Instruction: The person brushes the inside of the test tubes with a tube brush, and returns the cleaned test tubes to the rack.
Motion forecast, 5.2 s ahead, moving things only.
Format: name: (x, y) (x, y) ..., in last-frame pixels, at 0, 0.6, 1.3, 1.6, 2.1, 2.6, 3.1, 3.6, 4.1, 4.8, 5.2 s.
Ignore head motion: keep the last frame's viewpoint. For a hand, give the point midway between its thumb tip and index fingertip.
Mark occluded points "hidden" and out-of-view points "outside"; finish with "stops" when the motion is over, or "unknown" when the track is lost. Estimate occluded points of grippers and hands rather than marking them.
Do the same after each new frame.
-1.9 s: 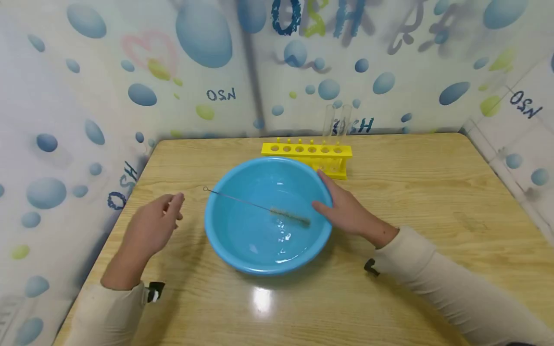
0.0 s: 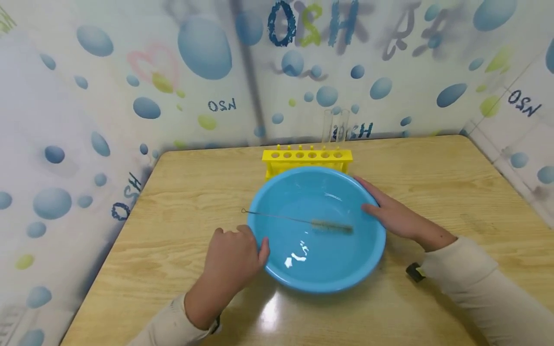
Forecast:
wire test tube brush: (299, 220) (298, 222) (299, 222) (299, 221) (299, 221) (300, 220) (296, 220) (278, 211) (261, 206) (248, 189) (248, 185)
clear glass test tube: (341, 143) (341, 143) (340, 143) (346, 128) (367, 133) (372, 192) (360, 195) (361, 197) stops
left hand: (249, 246) (249, 219) (248, 217) (250, 217) (249, 217) (248, 213) (247, 214) (231, 197) (206, 184) (184, 173) (182, 172)
right hand: (353, 190) (349, 147) (332, 141) (340, 126) (355, 133) (349, 179) (333, 195) (334, 196) (334, 197) stops

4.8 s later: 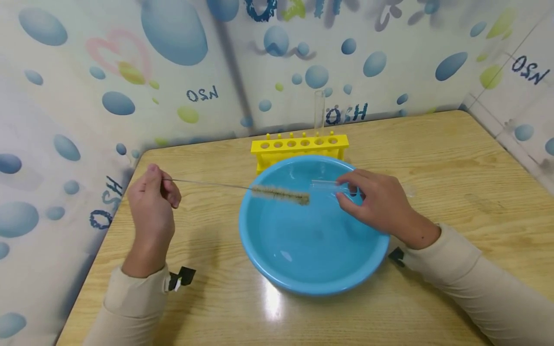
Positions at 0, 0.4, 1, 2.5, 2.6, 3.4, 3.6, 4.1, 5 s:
wire test tube brush: (234, 187) (233, 182) (236, 181) (242, 181) (242, 182) (254, 183) (257, 184) (263, 184) (278, 186)
left hand: (158, 174) (155, 174) (155, 174) (166, 176) (168, 177) (183, 186) (183, 188) (186, 193) (200, 197)

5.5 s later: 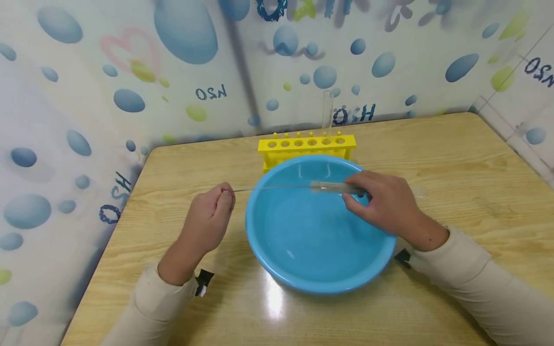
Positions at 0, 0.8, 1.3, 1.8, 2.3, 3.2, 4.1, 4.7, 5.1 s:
wire test tube brush: (301, 187) (327, 189) (338, 189) (346, 190) (352, 190) stops
left hand: (223, 200) (253, 199) (267, 196) (277, 198) (286, 198) (286, 195) (288, 197) stops

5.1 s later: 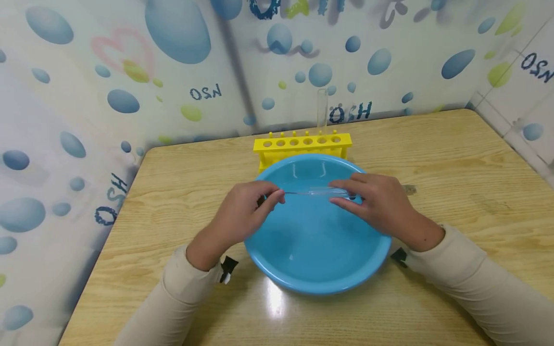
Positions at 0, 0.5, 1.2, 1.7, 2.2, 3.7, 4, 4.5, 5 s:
wire test tube brush: (347, 193) (347, 192) (348, 194) (348, 194) (348, 194) (346, 197) (342, 200) (332, 202) (317, 202)
left hand: (280, 200) (277, 192) (276, 201) (277, 201) (279, 201) (279, 210) (274, 216) (263, 217) (247, 217)

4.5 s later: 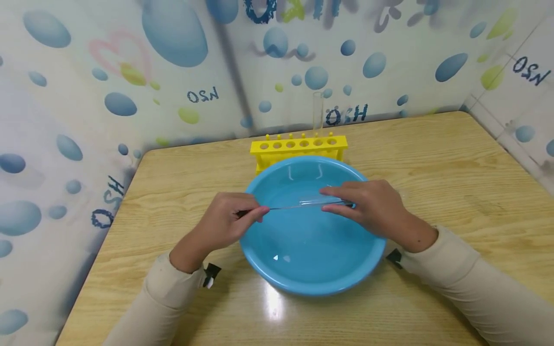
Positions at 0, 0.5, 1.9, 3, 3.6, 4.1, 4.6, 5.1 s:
wire test tube brush: (327, 204) (312, 203) (282, 206) (288, 207) (291, 207) (301, 206) (320, 204) (336, 202)
left hand: (259, 219) (243, 219) (214, 220) (221, 220) (224, 219) (236, 219) (254, 220) (269, 218)

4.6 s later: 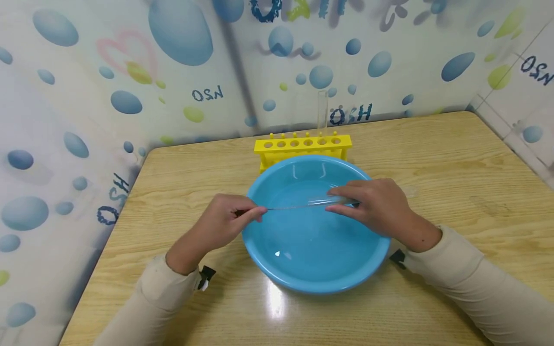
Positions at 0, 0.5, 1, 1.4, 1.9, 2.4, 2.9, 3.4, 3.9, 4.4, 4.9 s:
wire test tube brush: (324, 203) (340, 201) (348, 199) stops
left hand: (258, 218) (273, 216) (282, 215) (281, 209) (272, 209) (270, 203) (271, 201) (275, 205) (275, 209) stops

